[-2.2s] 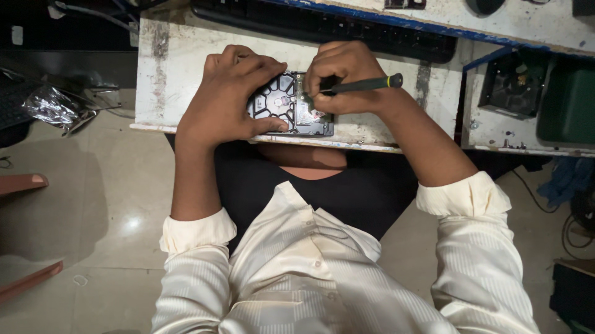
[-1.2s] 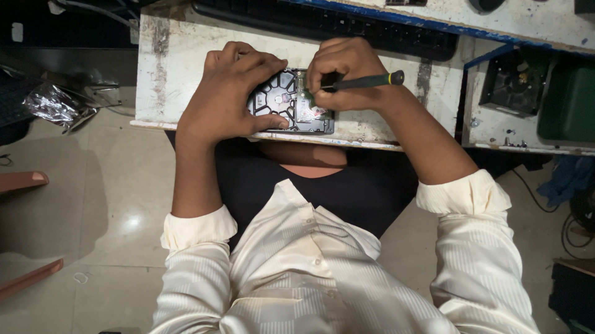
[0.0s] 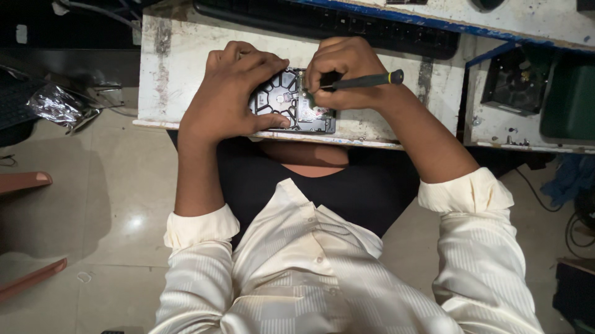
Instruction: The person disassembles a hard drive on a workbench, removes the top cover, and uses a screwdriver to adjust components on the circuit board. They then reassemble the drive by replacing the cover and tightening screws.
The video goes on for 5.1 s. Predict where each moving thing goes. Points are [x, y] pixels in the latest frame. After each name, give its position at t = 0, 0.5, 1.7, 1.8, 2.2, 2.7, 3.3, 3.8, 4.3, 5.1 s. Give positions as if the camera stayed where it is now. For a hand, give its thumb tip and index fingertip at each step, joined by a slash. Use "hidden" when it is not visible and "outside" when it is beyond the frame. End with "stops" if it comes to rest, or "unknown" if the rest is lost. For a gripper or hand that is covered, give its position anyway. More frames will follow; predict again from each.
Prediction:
dark green screwdriver with yellow ring: [358, 83] [358, 82] [347, 90] [347, 88] [381, 35] [382, 58] [362, 72] [363, 77] [362, 79] [362, 81]
right hand: [315, 93]/[320, 88] [314, 93]/[321, 89] [320, 60]/[315, 56] [318, 62]/[313, 57] [325, 49]/[311, 50] [335, 56]/[311, 53] [324, 88]/[329, 80] [321, 93]/[334, 82] stops

